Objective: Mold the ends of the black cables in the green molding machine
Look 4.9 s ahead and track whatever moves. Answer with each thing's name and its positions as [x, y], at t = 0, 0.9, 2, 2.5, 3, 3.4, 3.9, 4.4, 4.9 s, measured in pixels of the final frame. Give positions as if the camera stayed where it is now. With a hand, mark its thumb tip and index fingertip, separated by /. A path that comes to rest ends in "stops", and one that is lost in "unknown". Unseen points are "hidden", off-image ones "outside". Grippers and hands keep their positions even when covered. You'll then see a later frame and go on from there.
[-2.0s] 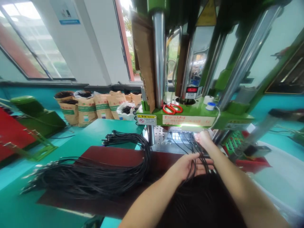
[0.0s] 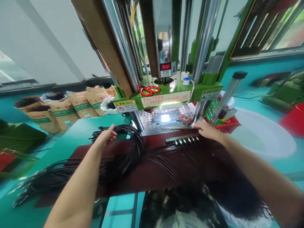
metal cable-holder bar: [183, 137] [183, 137] hidden hidden [168, 114] [168, 114] hidden hidden hidden
bunch of black cables: [191, 155] [194, 164] [181, 131] [179, 133] [178, 135] [178, 135] [177, 136] stops
right hand: [199, 130]/[192, 129] [201, 134]/[195, 135] unknown

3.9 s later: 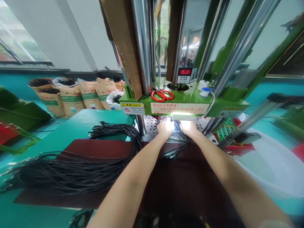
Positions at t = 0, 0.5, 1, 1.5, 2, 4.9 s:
left hand: [171, 122]/[168, 120] [169, 123]/[169, 123] [173, 124]/[172, 124] [173, 122]/[173, 122] [174, 122]/[173, 119] [127, 199]/[123, 189]

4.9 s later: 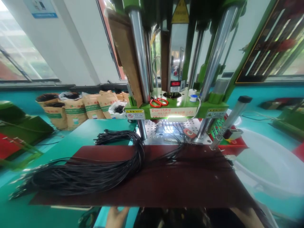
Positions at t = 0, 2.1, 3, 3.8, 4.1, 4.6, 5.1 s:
bunch of black cables: hidden hidden hidden [211, 225] [209, 225] outside [191, 212]

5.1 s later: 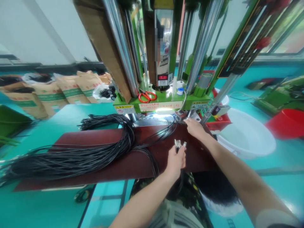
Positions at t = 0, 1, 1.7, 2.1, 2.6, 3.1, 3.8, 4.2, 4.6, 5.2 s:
metal cable-holder bar: [181, 122] [196, 135] [193, 136] [189, 138] [190, 137] [187, 139] [186, 140] stops
bunch of black cables: [178, 177] [183, 182] [187, 179] [185, 180] [186, 181] [187, 180] [185, 181] stops
left hand: [186, 144]/[184, 149] [201, 152]/[196, 155] [200, 151]/[194, 154] [198, 150]/[192, 154] [192, 147]/[190, 152] [195, 147]/[190, 153] [183, 144]/[184, 148] [184, 146]/[185, 150] [182, 144]/[182, 151] [181, 140]/[177, 145]
right hand: [188, 127]/[183, 123] [203, 146]/[197, 147] [202, 147]/[197, 141] [200, 150]/[194, 142] [200, 149]/[195, 143] [198, 151]/[193, 145] [198, 151]/[192, 145] [197, 151]/[191, 146] [195, 153]/[189, 146] [197, 151]/[190, 146]

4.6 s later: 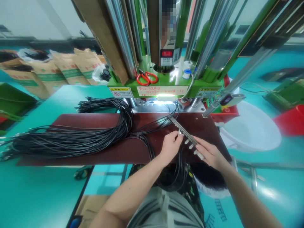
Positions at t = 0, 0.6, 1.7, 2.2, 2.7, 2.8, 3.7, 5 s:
metal cable-holder bar: [184, 132] [186, 132] [186, 134] [187, 136] [194, 130] stops
bunch of black cables: [161, 124] [161, 124] [161, 124] [161, 124] [161, 124] [161, 124] [168, 121] [168, 121]
bunch of black cables: [181, 171] [180, 172] [181, 173] [182, 175] [180, 164] [181, 164] [182, 151] [182, 151]
left hand: [183, 135]/[182, 142] [182, 130]/[177, 135] [175, 129]/[173, 137] [177, 129]/[177, 136] [158, 124]/[160, 123] [155, 121]/[157, 120] [169, 128]/[164, 121] [168, 128]/[163, 122]
right hand: [195, 145]/[190, 137] [198, 143]/[191, 137] [197, 145]/[191, 137] [200, 148]/[193, 140] [202, 142]/[202, 140] [201, 140]/[202, 141] [205, 131]/[203, 130] [204, 131]/[202, 131]

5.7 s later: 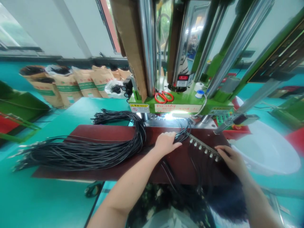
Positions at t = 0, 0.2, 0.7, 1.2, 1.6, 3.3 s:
bunch of black cables: [181, 136] [181, 136] [181, 136] [181, 135] [180, 134] [182, 126]
left hand: [181, 144]/[175, 137] [181, 144]/[175, 137] [181, 144]/[175, 138] [181, 144]/[175, 138] [181, 144]/[175, 138] [182, 116]/[184, 115]
right hand: [218, 150]/[215, 149] [218, 150]/[216, 149] [218, 150]/[216, 148] [216, 148]/[213, 148] [188, 113]/[186, 107] [194, 110]/[193, 109]

